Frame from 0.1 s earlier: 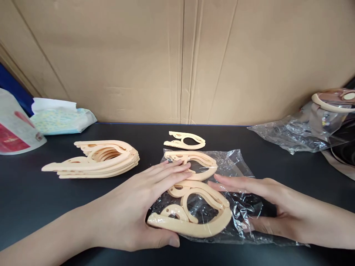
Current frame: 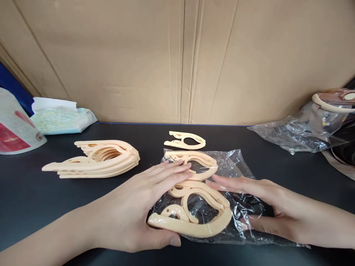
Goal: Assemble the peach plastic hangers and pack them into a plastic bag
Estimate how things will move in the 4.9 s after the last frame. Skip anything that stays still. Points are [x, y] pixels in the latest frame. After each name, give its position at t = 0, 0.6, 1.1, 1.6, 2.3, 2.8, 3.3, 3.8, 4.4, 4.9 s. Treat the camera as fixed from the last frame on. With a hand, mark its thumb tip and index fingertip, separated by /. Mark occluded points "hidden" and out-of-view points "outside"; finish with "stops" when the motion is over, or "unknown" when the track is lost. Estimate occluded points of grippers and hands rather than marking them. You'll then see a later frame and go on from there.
clear plastic bag with hangers: [216, 198] [216, 199] [215, 198] [216, 196] [217, 198] [218, 198] [210, 195] [200, 205] [207, 213] [212, 217]
peach folding hanger: [186, 140] [184, 139] [213, 118] [265, 185] [230, 185] [211, 182] [194, 182] [198, 212] [210, 222] [212, 218]
peach folding hanger: [194, 212] [194, 212] [194, 212] [194, 212] [194, 212] [194, 212] [201, 217] [228, 212] [241, 223] [243, 220]
left hand: [180, 249]/[195, 176] [188, 246]/[195, 172] [185, 243]/[194, 171] [194, 244]/[198, 168] [193, 246]/[199, 170] [193, 246]/[203, 173] [196, 262]/[191, 173] [192, 207]/[199, 184] [171, 175]/[168, 151] [166, 164]/[169, 150]
right hand: [245, 223]/[215, 183] [192, 144]/[185, 131] [212, 132]/[204, 108] [269, 202]/[237, 163] [254, 198]/[234, 155] [245, 182]/[235, 152] [262, 158]/[253, 135] [245, 206]/[221, 175] [231, 164]/[227, 159] [229, 161]/[232, 164]

